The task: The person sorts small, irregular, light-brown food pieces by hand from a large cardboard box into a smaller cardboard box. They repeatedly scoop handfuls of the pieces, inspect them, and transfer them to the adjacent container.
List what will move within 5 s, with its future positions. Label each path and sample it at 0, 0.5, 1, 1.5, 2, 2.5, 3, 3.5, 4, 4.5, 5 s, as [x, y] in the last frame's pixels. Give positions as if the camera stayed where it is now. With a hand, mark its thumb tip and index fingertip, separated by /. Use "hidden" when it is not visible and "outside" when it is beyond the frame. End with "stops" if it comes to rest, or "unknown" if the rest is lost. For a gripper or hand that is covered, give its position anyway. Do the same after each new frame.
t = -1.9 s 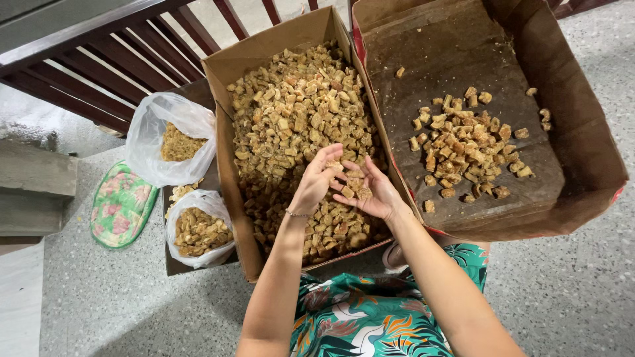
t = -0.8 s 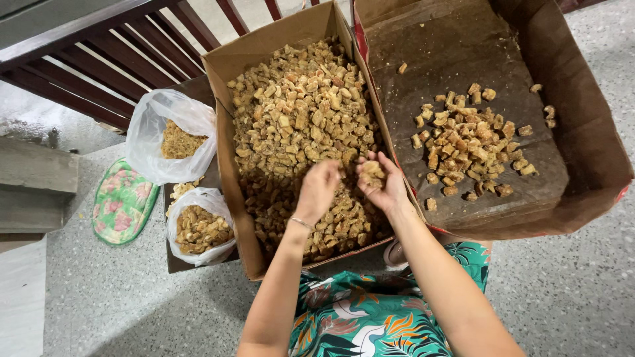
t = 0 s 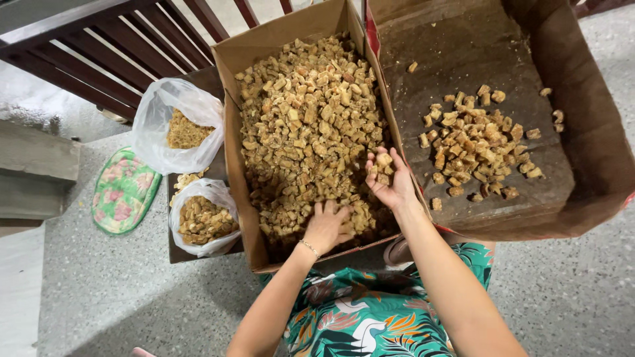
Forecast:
handful of light-brown food pieces: [382, 168] [375, 167] [370, 168] [370, 168] [370, 169] [368, 167] [362, 172] [368, 170] [414, 149] hidden hidden
left hand: [350, 238]/[348, 210] [333, 171]/[330, 178] [351, 142]/[353, 149] [355, 152]/[365, 136] [349, 145]/[352, 129] [359, 160]/[361, 155] [352, 157]/[353, 150] [361, 161]/[365, 151] [334, 194]/[311, 167] [344, 199]/[329, 160] [335, 202]/[324, 178]
right hand: [392, 149]/[382, 150] [386, 152]/[365, 146] [393, 146]/[362, 143] [398, 144]/[361, 141] [396, 142]/[359, 140] [380, 146]/[360, 147] [367, 155]/[358, 155] [382, 147]/[360, 151] [430, 128]/[417, 129] [491, 107]/[510, 98] [384, 154]/[378, 154]

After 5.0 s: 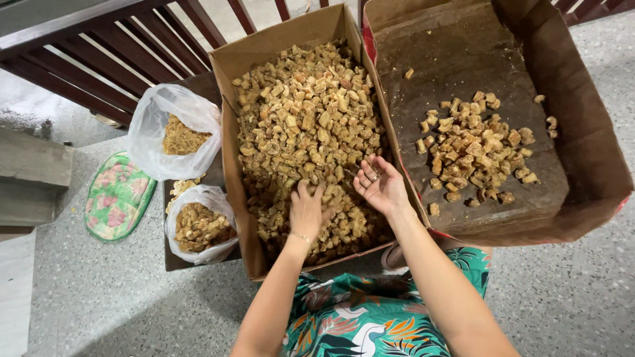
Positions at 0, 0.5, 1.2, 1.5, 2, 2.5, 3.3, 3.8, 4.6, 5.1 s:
handful of light-brown food pieces: hidden [332, 186] [366, 173] [367, 177] [363, 175] [366, 177] stops
left hand: [332, 207]/[321, 183] [338, 193]/[340, 175] [354, 168]/[363, 142] [352, 164]/[362, 146] [350, 158]/[351, 154] [329, 166]/[324, 148] [319, 242]/[301, 213] [352, 180]/[355, 167] [327, 159]/[335, 155] [331, 165]/[333, 161]
right hand: [380, 159]/[374, 158] [380, 157]/[366, 160] [379, 153]/[356, 148] [377, 156]/[357, 152] [377, 156]/[356, 152] [385, 152]/[362, 148] [383, 155]/[369, 151] [382, 155]/[363, 149] [393, 149]/[364, 147] [390, 150]/[367, 148]

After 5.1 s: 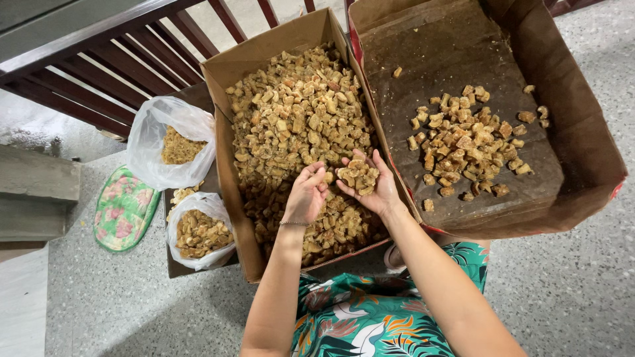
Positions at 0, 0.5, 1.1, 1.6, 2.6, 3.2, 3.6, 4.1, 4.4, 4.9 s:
handful of light-brown food pieces: hidden hidden hidden hidden hidden [345, 194] [356, 189] [347, 190] [347, 191] [358, 183]
left hand: [320, 169]/[323, 164] [373, 186]/[375, 146] [340, 164]/[345, 164] [336, 180]/[327, 167] [331, 213]/[328, 194] [330, 184]/[339, 156] [356, 202]/[359, 185] [328, 180]/[334, 181] [324, 178]/[336, 183] [330, 171]/[332, 159]
right hand: [378, 151]/[355, 150] [379, 153]/[355, 155] [380, 151]/[354, 150] [378, 152]/[363, 150] [378, 142]/[371, 146] [363, 162]/[335, 171] [367, 162]/[346, 166] [343, 178]/[331, 174] [349, 170]/[336, 174] [368, 161]/[352, 163]

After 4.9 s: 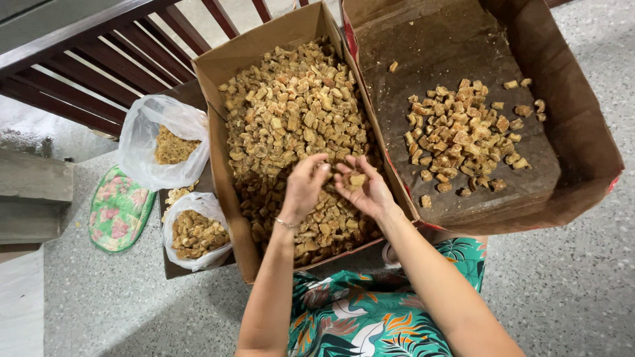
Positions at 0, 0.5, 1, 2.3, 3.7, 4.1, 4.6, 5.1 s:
handful of light-brown food pieces: [355, 180] [362, 180] [360, 179] [361, 164] [358, 172] [341, 180] [343, 176] [346, 176]
left hand: [327, 169]/[329, 157] [304, 193]/[308, 190] [276, 196]/[280, 193] [257, 175]/[268, 172] [304, 213]/[303, 193] [340, 168]/[343, 148] [326, 154]/[333, 146] [315, 173]/[317, 163]
right hand: [365, 157]/[349, 160] [364, 161]/[361, 160] [365, 160]/[358, 160] [375, 144]/[360, 142] [374, 147]/[352, 142] [363, 152]/[332, 154] [359, 154]/[336, 151] [363, 154]/[338, 151]

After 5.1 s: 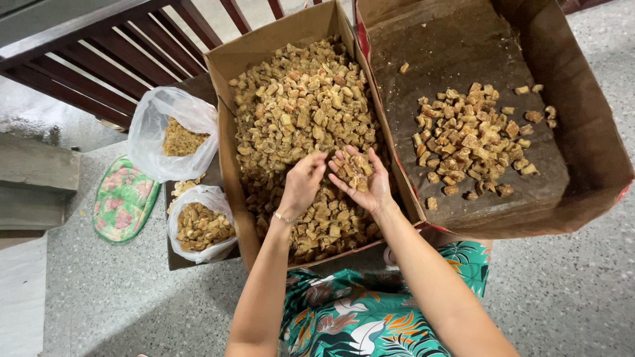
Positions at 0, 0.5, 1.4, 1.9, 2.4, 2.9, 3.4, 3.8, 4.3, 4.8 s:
handful of light-brown food pieces: [353, 171] [359, 169] [361, 175] [356, 169] [403, 143] hidden hidden hidden hidden hidden
handful of light-brown food pieces: hidden hidden hidden hidden hidden hidden hidden [304, 187] [352, 168] [359, 162]
left hand: [323, 166]/[325, 156] [326, 254]/[326, 226] [357, 156]/[366, 149] [316, 158]/[323, 151] [281, 197]/[280, 188] [356, 202]/[331, 169] [346, 226]/[347, 201] [312, 192]/[316, 183] [337, 153]/[349, 139] [333, 202]/[322, 197]
right hand: [372, 149]/[347, 146] [378, 150]/[355, 146] [379, 144]/[348, 149] [367, 150]/[352, 148] [412, 124]/[404, 125] [454, 99]/[464, 90] [366, 144]/[362, 142] [364, 149]/[358, 150] [361, 149]/[338, 148] [374, 144]/[359, 140]

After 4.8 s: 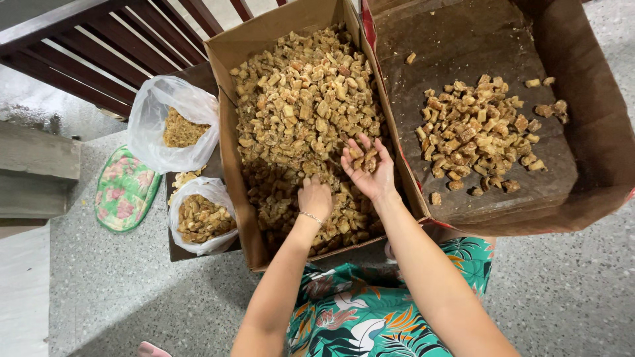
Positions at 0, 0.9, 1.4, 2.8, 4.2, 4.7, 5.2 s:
handful of light-brown food pieces: [363, 159] [365, 160] [364, 162] [352, 164] [368, 160] [454, 132] hidden
left hand: [336, 199]/[325, 193] [237, 179]/[238, 181] [161, 193]/[159, 199] [305, 157]/[316, 158] [317, 186]/[324, 182] [337, 203]/[338, 198] [325, 201]/[329, 197]
right hand: [378, 141]/[363, 136] [378, 143]/[366, 142] [375, 144]/[363, 144] [367, 146]/[342, 139] [383, 135]/[363, 137] [476, 111]/[494, 106] [375, 150]/[377, 147]

